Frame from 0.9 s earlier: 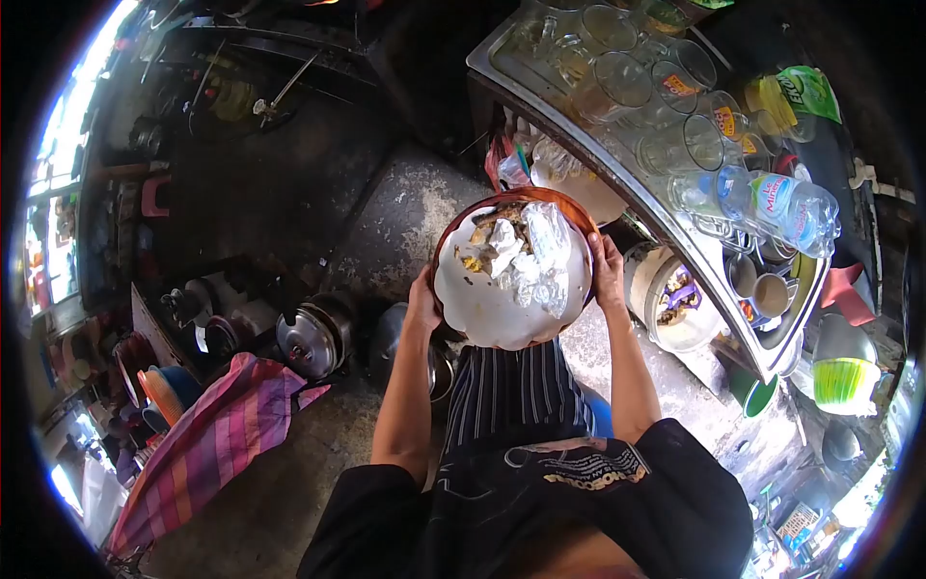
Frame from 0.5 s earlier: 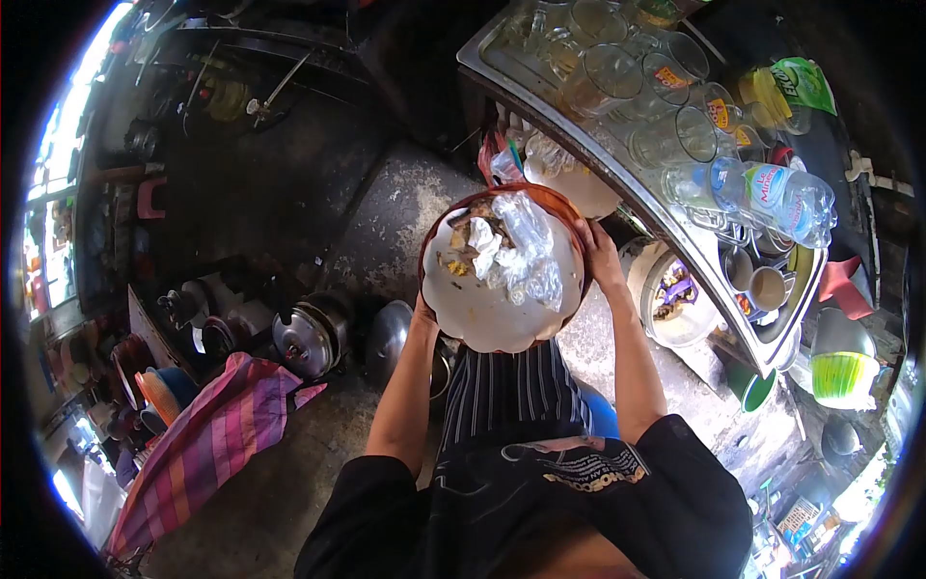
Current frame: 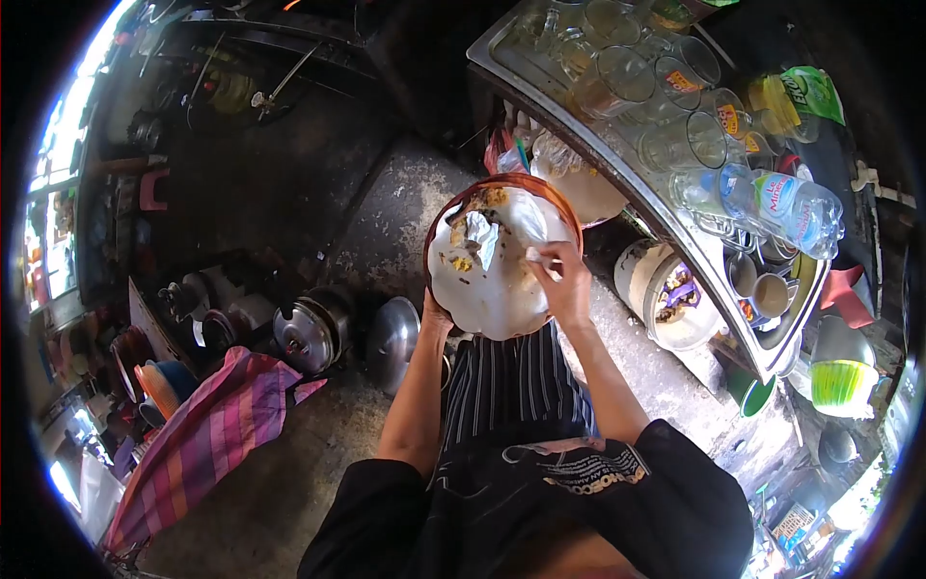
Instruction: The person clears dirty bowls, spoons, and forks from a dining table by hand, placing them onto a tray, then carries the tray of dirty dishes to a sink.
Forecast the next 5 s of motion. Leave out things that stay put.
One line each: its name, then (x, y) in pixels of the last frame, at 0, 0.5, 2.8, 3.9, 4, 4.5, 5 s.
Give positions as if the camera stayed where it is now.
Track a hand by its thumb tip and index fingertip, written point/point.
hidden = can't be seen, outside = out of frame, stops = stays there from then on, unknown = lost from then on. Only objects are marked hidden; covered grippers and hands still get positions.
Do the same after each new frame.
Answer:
stack of round brown wooden trays: (503, 249) (506, 249) (576, 315) (429, 318) (405, 323) (245, 307) (128, 258)
white scalloped paper liner: (498, 266) (506, 265) (699, 322) hidden hidden hidden hidden
crumpled clear plastic and tissue wad: (521, 236) (479, 263) hidden hidden hidden hidden hidden
left hand: (431, 275)/(448, 263) (432, 270)/(454, 256) (520, 308)/(533, 303) (384, 360)/(398, 343) (360, 363)/(374, 343) (241, 362)/(250, 339) (119, 326)/(132, 292)
right hand: (533, 261)/(543, 251) (502, 283)/(494, 239) (682, 282)/(687, 279) (551, 172)/(556, 158) (550, 186)/(553, 178) (222, 243)/(229, 215) (121, 199)/(129, 189)

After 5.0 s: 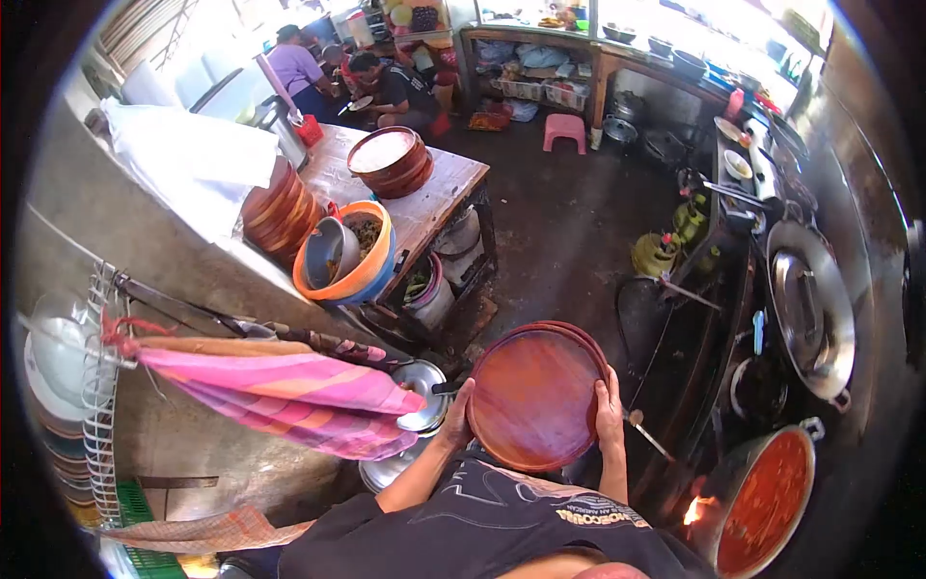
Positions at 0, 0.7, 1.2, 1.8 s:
stack of round brown wooden trays: (538, 395) (512, 155) (418, 109) (381, 137)
left hand: (467, 378)/(499, 378) (467, 146)/(473, 151) (389, 112)/(389, 115) (352, 142)/(354, 148)
right hand: (602, 382)/(607, 366) (555, 145)/(554, 138) (442, 91)/(436, 92) (398, 119)/(396, 123)

